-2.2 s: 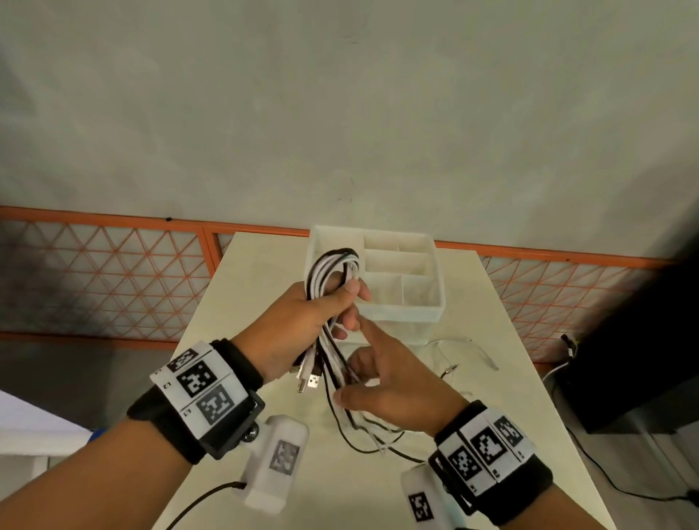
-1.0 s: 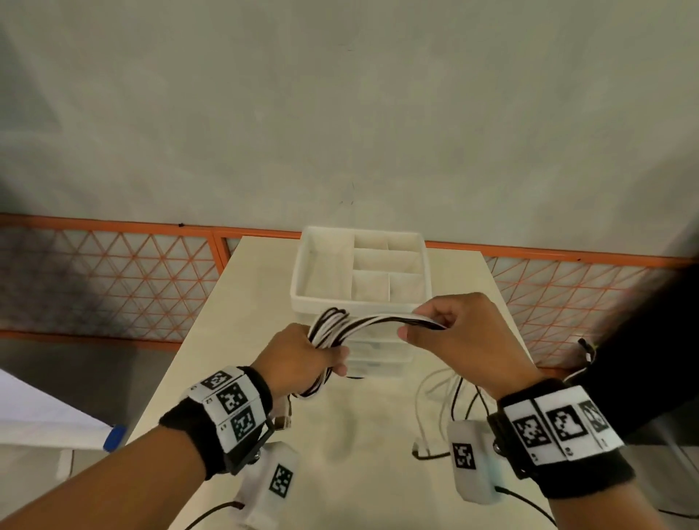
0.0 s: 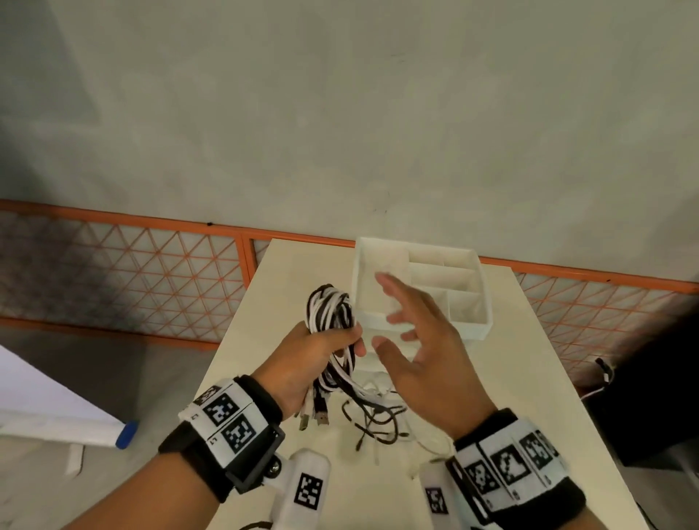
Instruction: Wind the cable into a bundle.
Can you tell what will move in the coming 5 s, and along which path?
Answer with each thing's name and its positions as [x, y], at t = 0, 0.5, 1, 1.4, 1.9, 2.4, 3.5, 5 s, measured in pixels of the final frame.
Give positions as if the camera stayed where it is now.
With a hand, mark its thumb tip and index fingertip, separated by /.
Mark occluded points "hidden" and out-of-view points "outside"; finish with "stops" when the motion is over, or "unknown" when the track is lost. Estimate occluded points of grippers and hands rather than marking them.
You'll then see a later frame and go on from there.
black and white cable bundle: [332, 344] [333, 352] [379, 344] [351, 304] [433, 384] [421, 349] [404, 342] [405, 356]
left hand: [363, 329]/[363, 348] [359, 365]/[367, 353] [403, 364]/[421, 334] [382, 285]/[388, 281] [482, 406]/[462, 395] [432, 354]/[441, 362] [453, 311]/[447, 323] [438, 344]/[436, 354]
right hand: [375, 340]/[372, 279] [354, 328]/[324, 295] [381, 320]/[367, 289] [370, 399]/[372, 391] [474, 356]/[472, 364] [464, 333]/[478, 347] [412, 354]/[404, 321] [466, 347]/[450, 361]

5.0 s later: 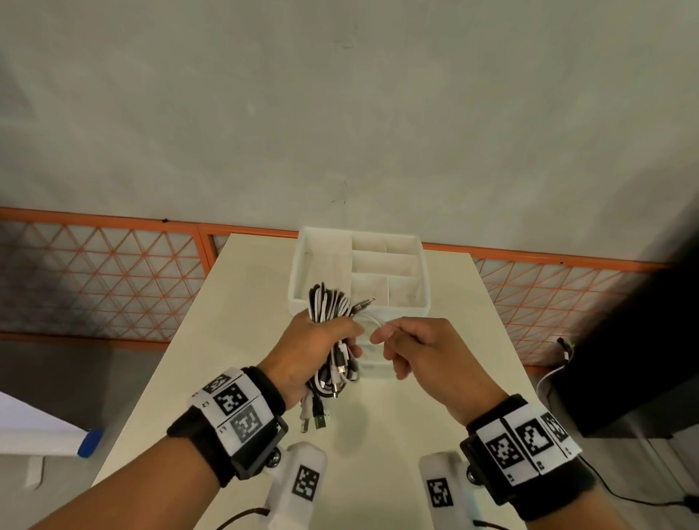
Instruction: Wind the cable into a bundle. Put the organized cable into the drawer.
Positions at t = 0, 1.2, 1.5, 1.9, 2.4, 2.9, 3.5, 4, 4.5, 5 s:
black and white cable bundle: [330, 341] [342, 328] [345, 334] [349, 336] [356, 345] [347, 351] stops
left hand: [361, 328]/[359, 338] [359, 331]/[369, 326] [359, 334]/[369, 326] [360, 343]/[369, 323] [374, 354]/[359, 305] [343, 349]/[347, 322] [348, 348]/[346, 323] [353, 331]/[355, 295] [353, 331]/[348, 318] [343, 351]/[345, 315]
right hand: [391, 329]/[374, 344] [315, 386]/[345, 283] [329, 382]/[336, 303] [324, 388]/[338, 322] [342, 392]/[345, 316] [322, 389]/[334, 322] [326, 385]/[338, 334] [326, 384]/[337, 337] [317, 391]/[333, 334] [316, 396]/[339, 314]

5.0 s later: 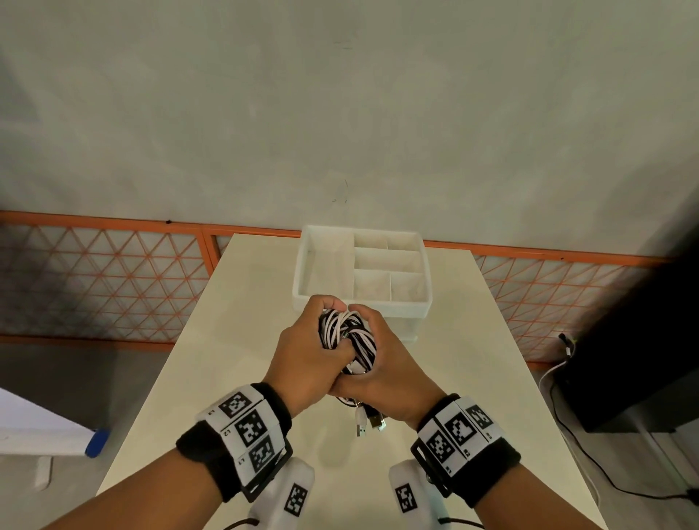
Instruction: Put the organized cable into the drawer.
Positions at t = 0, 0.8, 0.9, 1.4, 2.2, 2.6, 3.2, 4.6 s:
black and white cable bundle: [349, 343] [334, 364] [335, 370] [330, 369] [335, 357] [344, 342] [344, 350] [347, 351]
clear plastic drawer: hidden [384, 349] [384, 349] [384, 349] [384, 349] hidden hidden [344, 382]
left hand: [348, 344]/[349, 309] [329, 363]/[342, 332] [336, 365]/[341, 333] [336, 347]/[332, 327] [326, 364]/[339, 326] [346, 347]/[340, 320] [359, 358]/[342, 340] [318, 407]/[326, 389]
right hand: [322, 388]/[343, 308] [324, 377]/[321, 321] [328, 378]/[323, 328] [325, 378]/[329, 318] [309, 409]/[332, 312] [318, 381]/[345, 330] [327, 384]/[343, 342] [349, 389]/[339, 331]

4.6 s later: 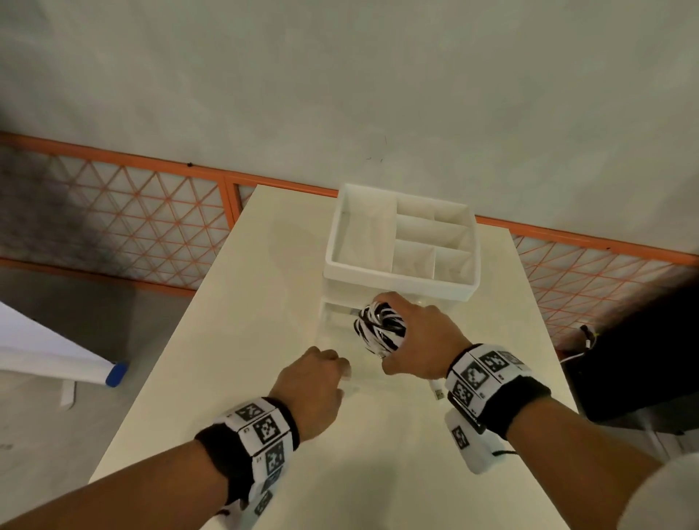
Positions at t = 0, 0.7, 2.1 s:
black and white cable bundle: [380, 328] [367, 346] [375, 347]
left hand: [343, 381]/[351, 363] [348, 356]/[356, 359] [345, 348]/[364, 332]
right hand: [379, 369]/[372, 305] [355, 362]/[352, 318] [369, 381]/[383, 330]

